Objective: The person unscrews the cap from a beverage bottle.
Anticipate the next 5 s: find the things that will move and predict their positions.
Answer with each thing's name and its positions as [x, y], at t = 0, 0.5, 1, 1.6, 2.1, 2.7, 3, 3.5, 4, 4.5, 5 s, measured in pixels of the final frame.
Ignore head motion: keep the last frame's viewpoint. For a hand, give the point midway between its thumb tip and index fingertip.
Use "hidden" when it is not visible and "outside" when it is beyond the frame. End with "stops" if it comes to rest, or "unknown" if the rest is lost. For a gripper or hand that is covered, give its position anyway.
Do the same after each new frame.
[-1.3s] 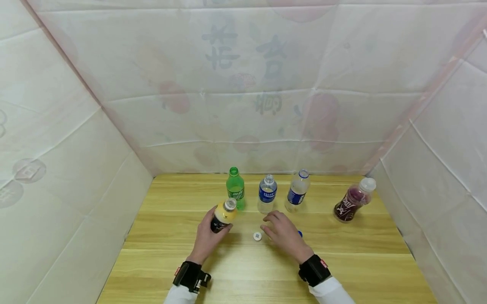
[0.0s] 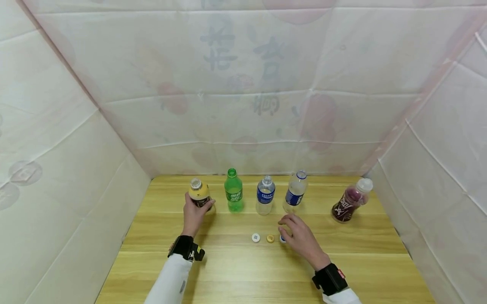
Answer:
purple-labelled bottle: [350, 202] [350, 202] [350, 202] [350, 202] [350, 202] [350, 202] [351, 202] [351, 202] [348, 203] [336, 208] [305, 211]
large translucent white cap: [365, 184] [365, 184] [365, 184] [365, 184] [365, 184] [365, 184] [365, 184] [365, 185] [369, 189] [363, 196] [334, 199]
left hand: [200, 197] [201, 196] [194, 199] [188, 215] [193, 219] [200, 225] [201, 225] [202, 226] [203, 226] [211, 224] [232, 223]
right hand: [277, 229] [276, 230] [279, 228] [310, 212] [354, 193] [367, 186] [360, 187] [356, 192] [355, 195] [343, 203] [314, 205]

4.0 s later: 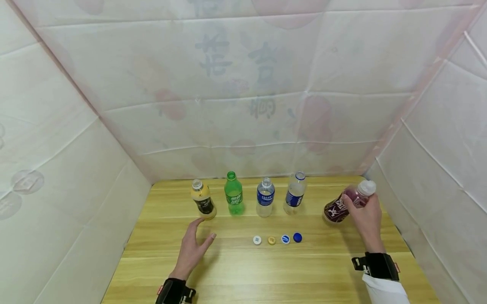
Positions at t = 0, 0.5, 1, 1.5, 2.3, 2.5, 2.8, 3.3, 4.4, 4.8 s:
purple-labelled bottle: [348, 203] [335, 208] [305, 212] [281, 218] [267, 221] [266, 222] [262, 223] [257, 226] [254, 231] [254, 231]
large translucent white cap: [368, 187] [361, 195] [333, 198] [307, 202] [285, 205] [283, 206] [281, 206] [277, 212] [273, 216] [272, 216]
left hand: [204, 228] [212, 226] [233, 225] [249, 229] [259, 227] [258, 227] [255, 227] [251, 231] stops
right hand: [354, 195] [342, 202] [314, 205] [289, 209] [267, 215] [267, 215] [269, 212] [276, 207] [264, 217] [265, 214]

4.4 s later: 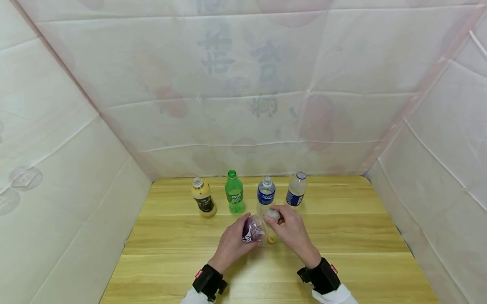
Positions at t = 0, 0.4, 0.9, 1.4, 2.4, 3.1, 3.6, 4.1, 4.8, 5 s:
left hand: [250, 231] [251, 231] [253, 233] [255, 234] [257, 236] [257, 237] [258, 238] [260, 240] [256, 237] [254, 234]

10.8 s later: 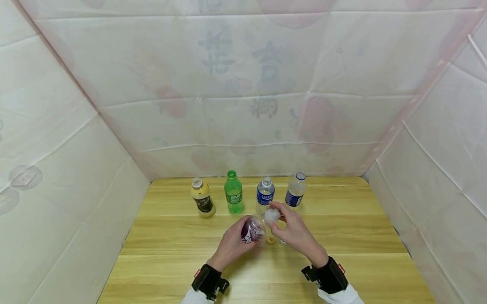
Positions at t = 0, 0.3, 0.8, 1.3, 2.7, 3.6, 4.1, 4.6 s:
large translucent white cap: [272, 216] [272, 216] [274, 215] [278, 212] [307, 228] [309, 234] stops
right hand: [266, 216] [266, 212] [266, 216] [271, 214] [303, 230] [305, 239] [305, 236] [296, 222]

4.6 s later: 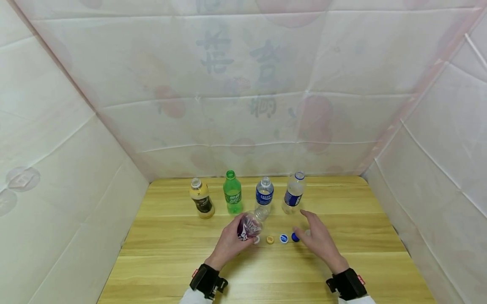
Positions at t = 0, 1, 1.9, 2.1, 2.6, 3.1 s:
purple-labelled bottle: [250, 227] [257, 230] [263, 226] [275, 224] [316, 210] [320, 202]
left hand: [248, 229] [256, 231] [251, 225] [242, 221] [229, 220] [225, 220]
right hand: [295, 222] [262, 222] [269, 220] [282, 216] [325, 205] [325, 195]

